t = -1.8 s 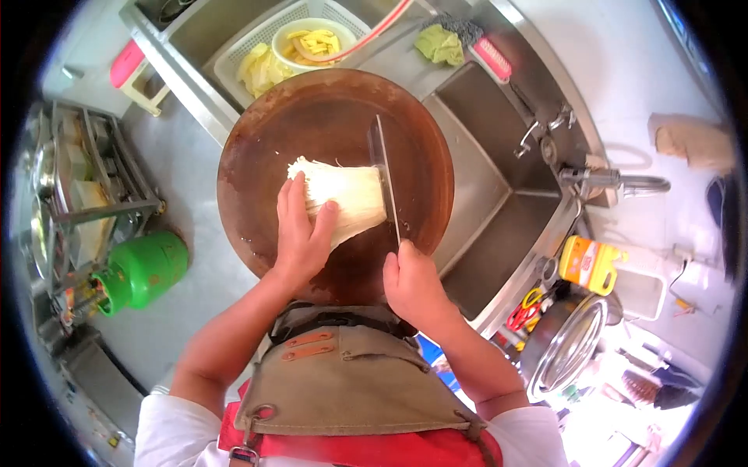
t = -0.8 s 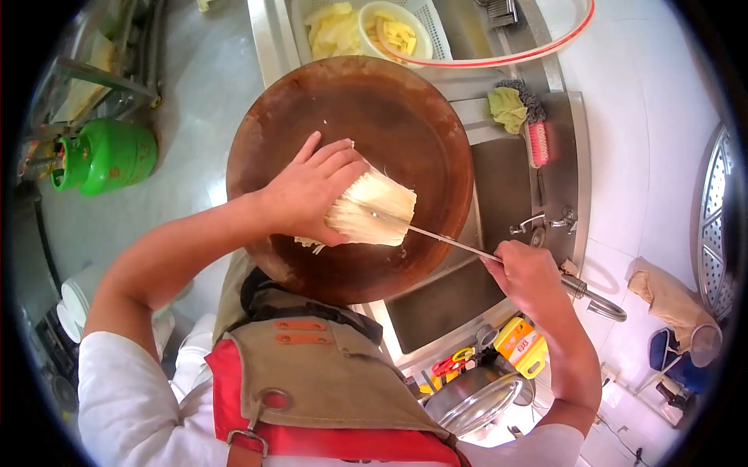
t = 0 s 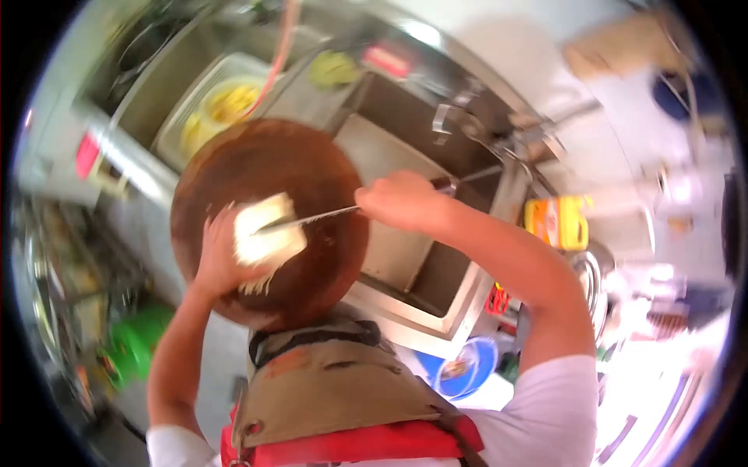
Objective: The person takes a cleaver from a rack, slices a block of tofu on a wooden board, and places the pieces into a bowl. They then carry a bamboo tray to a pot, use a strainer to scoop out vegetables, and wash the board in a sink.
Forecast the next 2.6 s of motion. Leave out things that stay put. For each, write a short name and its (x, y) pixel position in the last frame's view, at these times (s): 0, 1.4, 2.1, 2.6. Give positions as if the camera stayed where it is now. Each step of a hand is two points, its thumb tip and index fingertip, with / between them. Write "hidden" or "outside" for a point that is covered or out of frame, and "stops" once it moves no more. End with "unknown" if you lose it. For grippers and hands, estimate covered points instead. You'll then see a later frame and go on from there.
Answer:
steel cleaver: (324, 215) (427, 163) (439, 172) (442, 154)
bunch of white enoki mushrooms: (265, 235) hidden (318, 239) (318, 239)
left hand: (262, 268)/(241, 210) (489, 114)/(477, 117) (427, 154)/(423, 153) (340, 189)/(336, 177)
right hand: (365, 212)/(381, 205) (435, 168)/(426, 171) (436, 178)/(428, 185) (454, 180)/(450, 176)

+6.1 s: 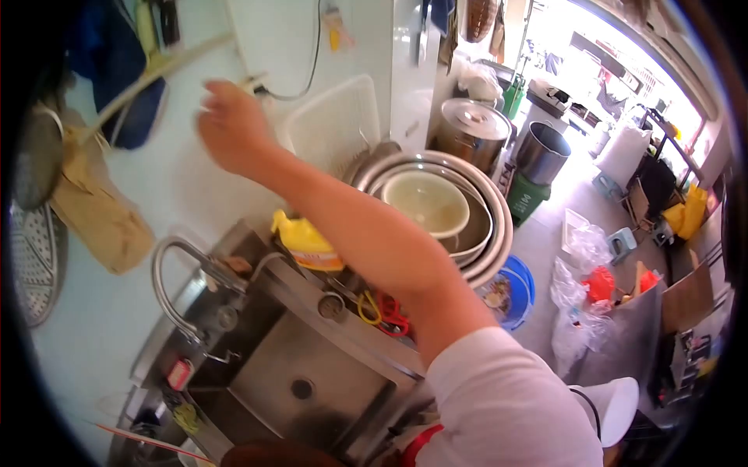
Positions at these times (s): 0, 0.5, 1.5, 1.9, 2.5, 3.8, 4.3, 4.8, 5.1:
bunch of white enoki mushrooms: hidden outside outside (317, 398) (400, 235) (408, 220) stops
round wooden cutting board: (275, 455) (275, 455) (275, 455) (275, 455) (275, 455) (263, 452) (278, 418) (263, 407) (267, 407)
cream plastic bowl: (424, 204) (436, 186) (332, 386) (320, 401) (398, 232) (415, 209) stops
left hand: outside/(230, 465) outside outside (314, 413)/(293, 422) (272, 456)/(272, 457) outside (273, 448)/(274, 452) (256, 427)/(256, 434) (259, 430)/(260, 437)
right hand: (206, 114)/(213, 90) (462, 197)/(459, 196) (360, 393)/(354, 386) (338, 390)/(333, 390) (449, 253)/(442, 242) (180, 334)/(187, 321) (228, 365)/(230, 361) (259, 428)/(247, 421) (291, 395)/(293, 384)

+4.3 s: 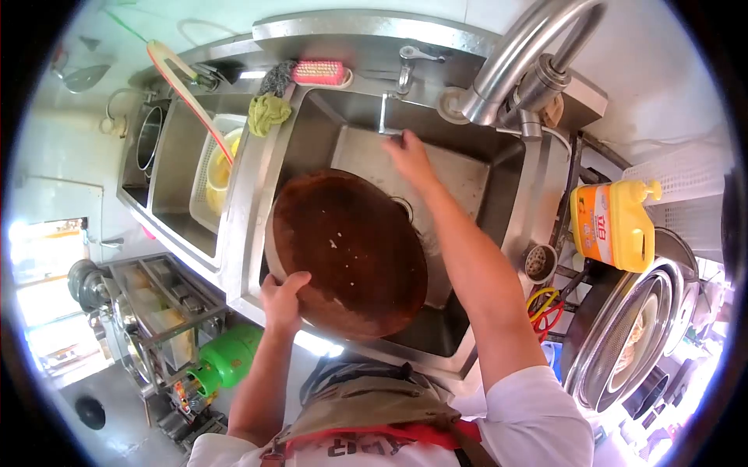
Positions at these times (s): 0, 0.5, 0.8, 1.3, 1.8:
round wooden cutting board: (348, 253) (356, 235) (355, 237) (355, 247) (354, 246)
left hand: (302, 277)/(295, 271) (318, 244)/(307, 241) (315, 248)/(305, 244) (315, 263)/(304, 263) (307, 266)/(301, 265)
right hand: (383, 142)/(388, 139) (321, 251)/(318, 222) (384, 233)/(399, 223) (353, 212)/(366, 206) (395, 254)/(401, 254)

